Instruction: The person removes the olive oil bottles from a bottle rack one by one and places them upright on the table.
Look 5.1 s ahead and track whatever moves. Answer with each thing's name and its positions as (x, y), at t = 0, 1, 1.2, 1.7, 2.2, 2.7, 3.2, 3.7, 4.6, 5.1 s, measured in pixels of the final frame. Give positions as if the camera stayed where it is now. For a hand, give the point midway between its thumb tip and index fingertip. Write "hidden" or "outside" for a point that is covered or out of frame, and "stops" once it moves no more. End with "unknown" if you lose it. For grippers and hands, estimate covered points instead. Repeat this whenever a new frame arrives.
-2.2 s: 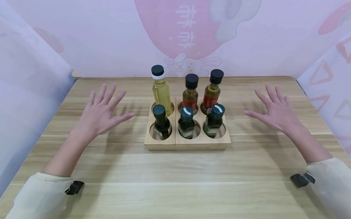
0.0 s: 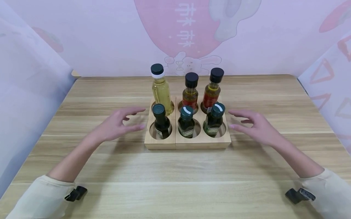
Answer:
small dark green olive oil bottle: (214, 120) (214, 120) (214, 120) (214, 120) (214, 120) (214, 120) (215, 120) (217, 119) (222, 113) (226, 109)
left hand: (138, 117) (144, 124) stops
right hand: (223, 118) (222, 111) (221, 108) (219, 106) (212, 111) (209, 111) (210, 111) (214, 109) (220, 99) (226, 92)

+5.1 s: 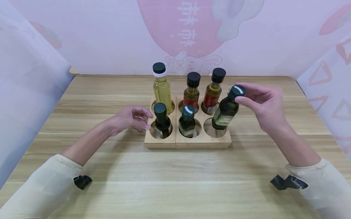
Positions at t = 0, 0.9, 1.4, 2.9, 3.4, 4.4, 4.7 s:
small dark green olive oil bottle: (227, 109) (238, 99) (242, 95) (246, 91) (247, 89) (249, 87) (251, 86)
right hand: (227, 93) (241, 79) (246, 76) (247, 75) (248, 73) (252, 70) (252, 70)

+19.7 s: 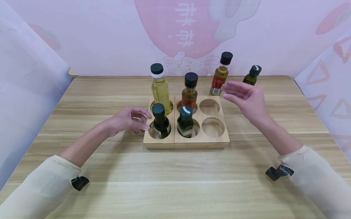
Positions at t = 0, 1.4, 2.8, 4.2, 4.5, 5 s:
small dark green olive oil bottle: (185, 123) (185, 123) (185, 123) (190, 117) (194, 114) (200, 108)
right hand: (217, 90) (193, 110) (179, 114) (187, 107) (192, 104) (201, 96)

